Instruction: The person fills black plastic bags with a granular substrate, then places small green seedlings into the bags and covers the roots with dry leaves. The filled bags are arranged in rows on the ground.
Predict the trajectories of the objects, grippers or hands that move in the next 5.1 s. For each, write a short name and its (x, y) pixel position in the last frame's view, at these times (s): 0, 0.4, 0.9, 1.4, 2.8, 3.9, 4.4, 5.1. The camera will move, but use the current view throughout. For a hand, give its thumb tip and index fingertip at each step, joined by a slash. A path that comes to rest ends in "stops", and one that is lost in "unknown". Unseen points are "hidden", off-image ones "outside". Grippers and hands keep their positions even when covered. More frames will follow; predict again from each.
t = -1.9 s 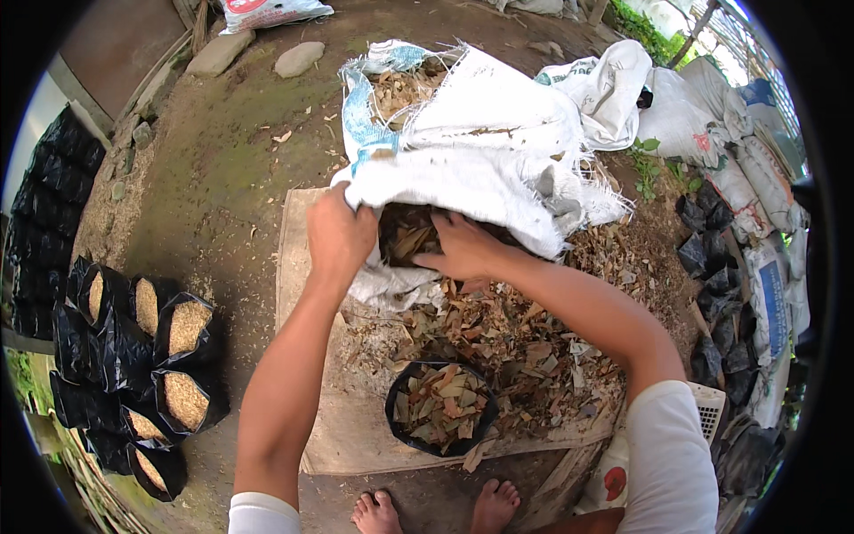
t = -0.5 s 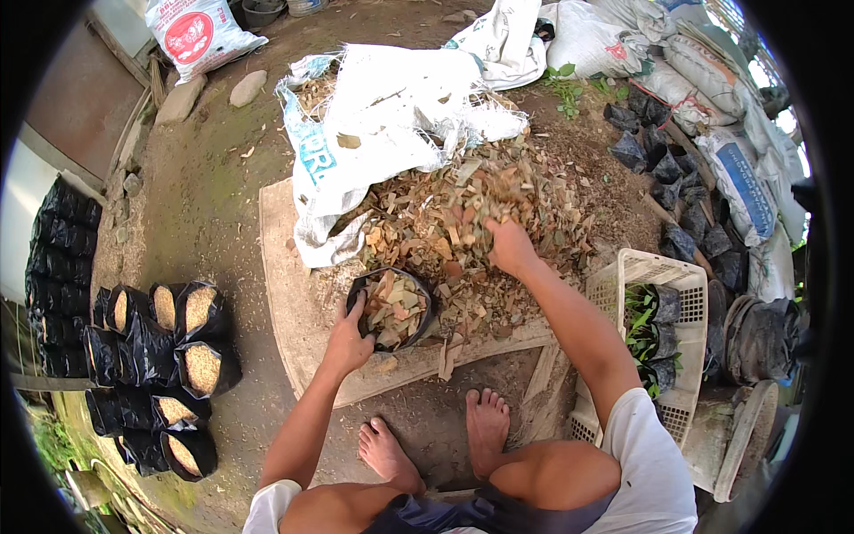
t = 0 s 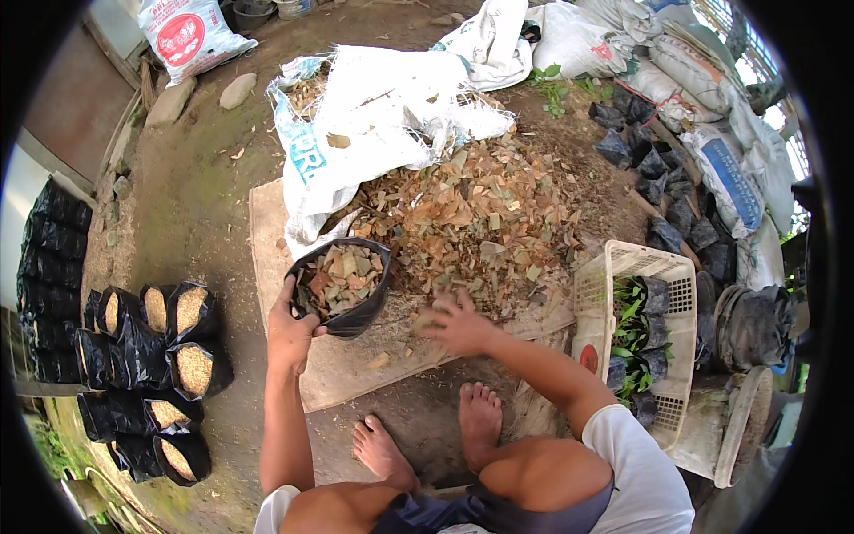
black plastic planting bag: (339, 286) (335, 275) (386, 305) (392, 297) (552, 355) hidden (434, 342) (434, 342)
green seedling with root ball: hidden hidden hidden hidden (638, 341) (456, 294) (436, 302) (428, 250)
small gray-black nursery bag: hidden hidden hidden hidden (613, 363) (416, 319) (409, 342) (436, 302)
long-stemmed leafy weed: hidden hidden hidden hidden (632, 300) (535, 147) (537, 177) (563, 224)
left hand: (317, 320)/(294, 278) (305, 321)/(277, 268) (374, 332)/(357, 293) (371, 318)/(366, 292) (478, 375)/(505, 317) (398, 326)/(408, 272) (366, 288)/(431, 298) (466, 287)/(420, 239)
right hand: (435, 330)/(420, 308) (373, 357)/(361, 341) (436, 276)/(459, 260) (398, 315)/(391, 303) (630, 367)/(628, 374) (505, 234)/(482, 223) (464, 280)/(453, 277) (462, 273)/(460, 275)

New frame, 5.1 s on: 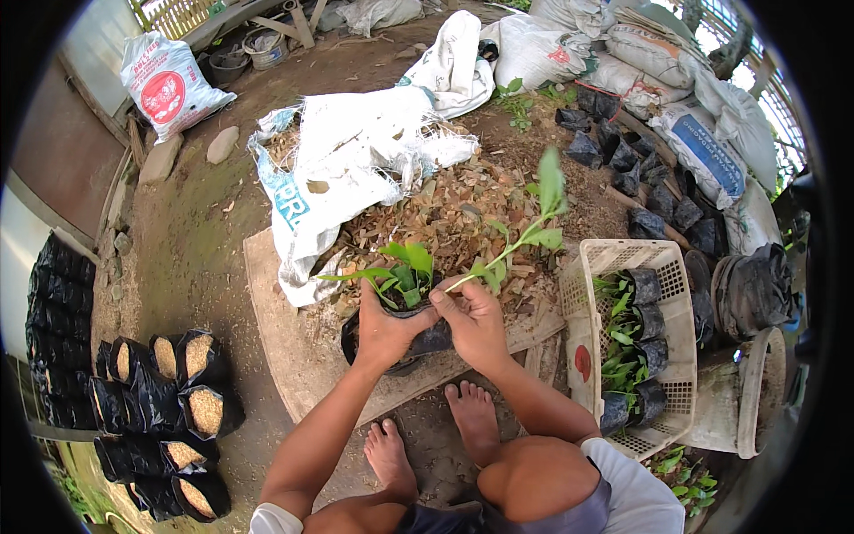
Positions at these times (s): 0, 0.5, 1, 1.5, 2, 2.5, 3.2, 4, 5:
black plastic planting bag: (371, 344) (371, 344) (371, 344) (371, 344) (371, 344) (371, 344) (371, 344) (371, 344) (402, 337)
green seedling with root ball: (403, 278) (380, 282) (390, 297) (410, 305) (414, 308) (416, 285) (492, 284) (500, 291) (451, 278)
small gray-black nursery bag: (416, 324) (396, 325) (392, 328) (405, 330) (408, 329) (420, 340) (440, 311) (429, 235) (599, 191)
long-stemmed leafy weed: (526, 234) (575, 231) (677, 168) hidden hidden hidden hidden hidden hidden
left hand: (442, 306)/(396, 269) (414, 309)/(376, 281) (418, 328)/(352, 260) (426, 340)/(364, 256) (427, 347)/(377, 260) (438, 330)/(379, 258) (446, 333)/(412, 280) (417, 235)/(411, 214) (379, 361)/(363, 323)
right hand: (436, 294)/(436, 297) (545, 235)/(539, 244) (660, 176)/(663, 175) (463, 295)/(459, 280) (434, 320)/(432, 306) (451, 326)/(453, 276) (466, 303)/(447, 293) (503, 283)/(478, 285) (430, 313)/(436, 278)

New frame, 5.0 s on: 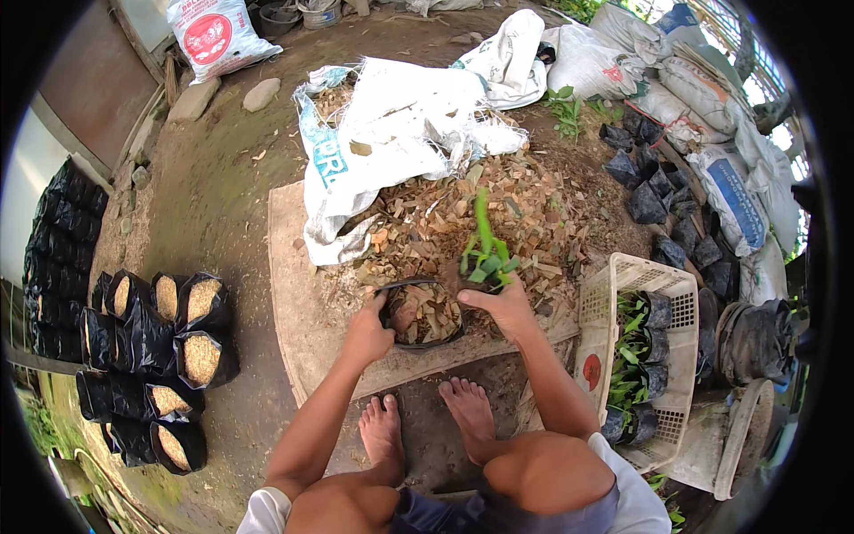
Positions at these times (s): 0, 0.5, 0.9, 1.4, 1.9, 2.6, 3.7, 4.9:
black plastic planting bag: (422, 314) (411, 309) (411, 309) (411, 309) (411, 309) (411, 309) (403, 309) (403, 310)
green seedling with root ball: (486, 263) (380, 284) (380, 282) (377, 280) (373, 276) (347, 278) (275, 298) (381, 303)
left hand: (392, 334)/(383, 293) (412, 319)/(392, 279) (398, 311)/(381, 285) (393, 307)/(372, 279) (393, 305)/(372, 279) (393, 303)/(374, 281) (387, 297)/(363, 276) (427, 326)/(388, 295)
right hand: (459, 293)/(470, 260) (439, 286)/(441, 238) (487, 231)/(501, 199) (479, 261)/(508, 225) (469, 281)/(461, 255) (477, 233)/(495, 207) (419, 298)/(413, 277) (436, 309)/(438, 287)

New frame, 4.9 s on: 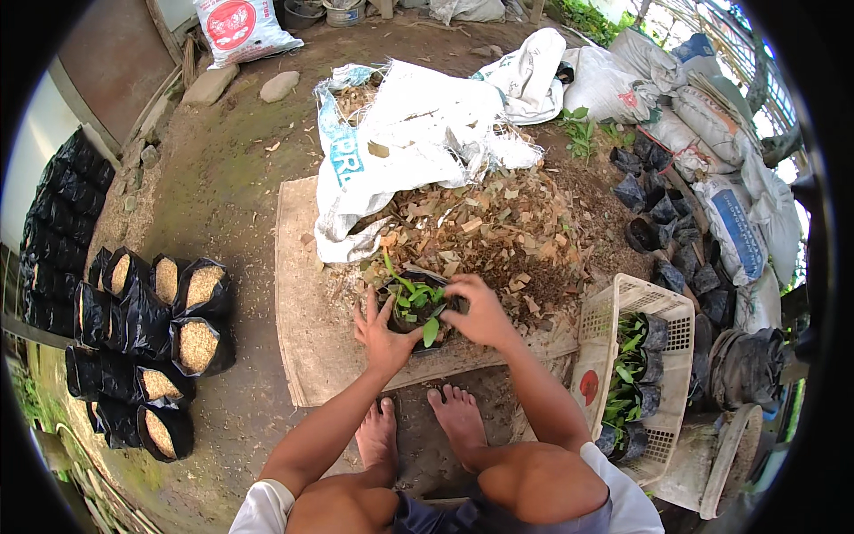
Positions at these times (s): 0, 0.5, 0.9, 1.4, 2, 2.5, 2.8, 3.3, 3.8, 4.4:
handful of dry leaves: hidden hidden (497, 274) (441, 292) hidden hidden hidden hidden hidden hidden
handful of dry leaves: hidden hidden hidden hidden hidden (490, 288) (449, 311) hidden hidden hidden
left hand: (431, 332)/(393, 298) (429, 341)/(410, 304) (431, 353)/(418, 319) (428, 347)/(411, 325) (440, 347)/(416, 325) (442, 350)/(421, 316) (439, 344)/(420, 312) (425, 349)/(413, 330) (417, 345)/(393, 294) (400, 340)/(387, 303)
right hand: (443, 316)/(446, 294) (479, 270)/(497, 225) (482, 291)/(485, 262) (453, 264)/(453, 258) (474, 279)/(479, 256) (481, 279)/(487, 255) (438, 300)/(425, 289) (420, 309)/(414, 289) (441, 330)/(431, 312) (429, 335)/(430, 300)

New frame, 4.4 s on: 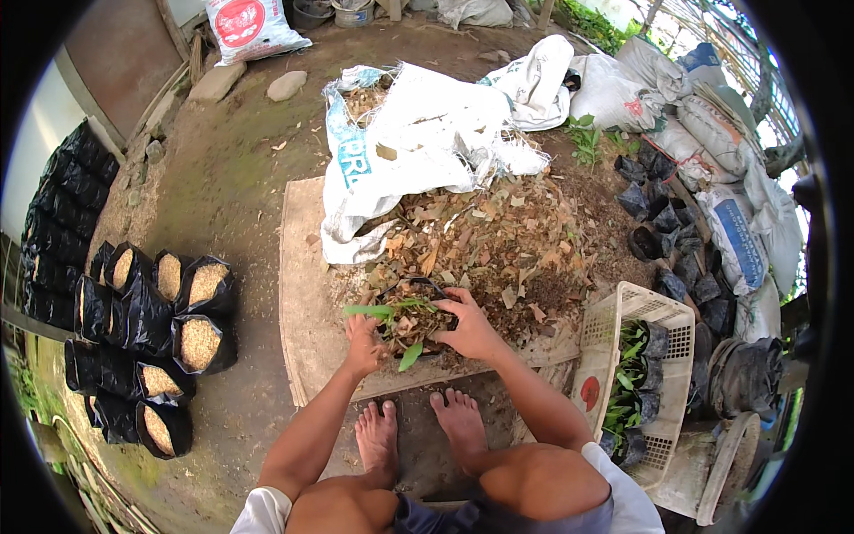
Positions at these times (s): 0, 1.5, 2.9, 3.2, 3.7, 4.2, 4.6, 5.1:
handful of dry leaves: hidden hidden hidden hidden hidden (479, 282) (427, 281) hidden
left hand: (404, 343)/(391, 306) (417, 344)/(409, 304) (389, 304)/(396, 290) (383, 302)/(381, 276) (406, 299)/(413, 296) (437, 325)/(420, 308) (424, 333)/(416, 315) (389, 299)/(386, 287)
right hand: (433, 338)/(434, 303) (484, 296)/(501, 256) (443, 316)/(430, 297) (456, 319)/(453, 300) (464, 282)/(462, 250) (473, 300)/(472, 267) (432, 291)/(422, 275) (440, 327)/(453, 292)

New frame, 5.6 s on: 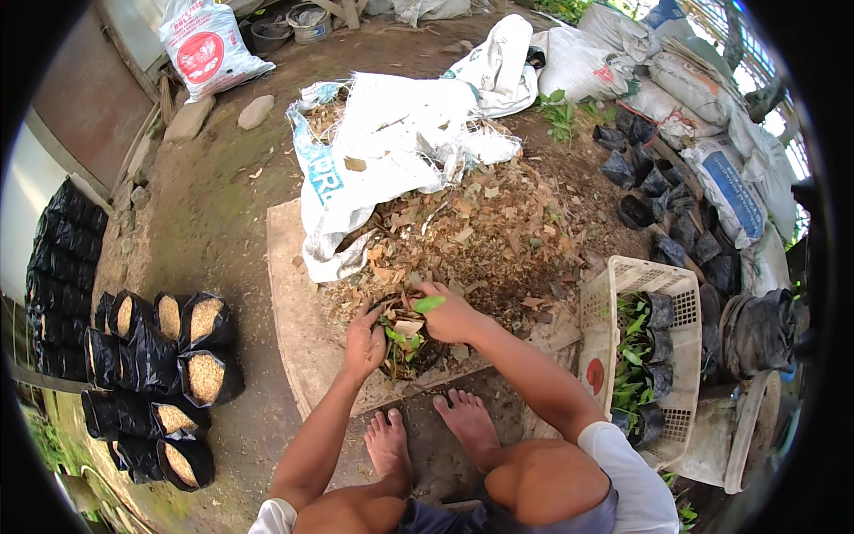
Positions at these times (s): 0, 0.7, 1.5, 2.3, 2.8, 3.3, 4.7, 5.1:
left hand: (373, 331)/(383, 307) (406, 321)/(389, 305) (373, 298)/(373, 301) (395, 303)/(402, 297) (405, 308)/(408, 295) (408, 312)/(406, 291) (397, 296)/(391, 303) (402, 293)/(396, 294)
right hand: (432, 317)/(409, 312) (454, 312)/(447, 277) (438, 315)/(424, 304) (427, 287)/(420, 275) (432, 305)/(429, 266) (441, 281)/(443, 250) (418, 329)/(424, 322) (453, 297)/(450, 264)

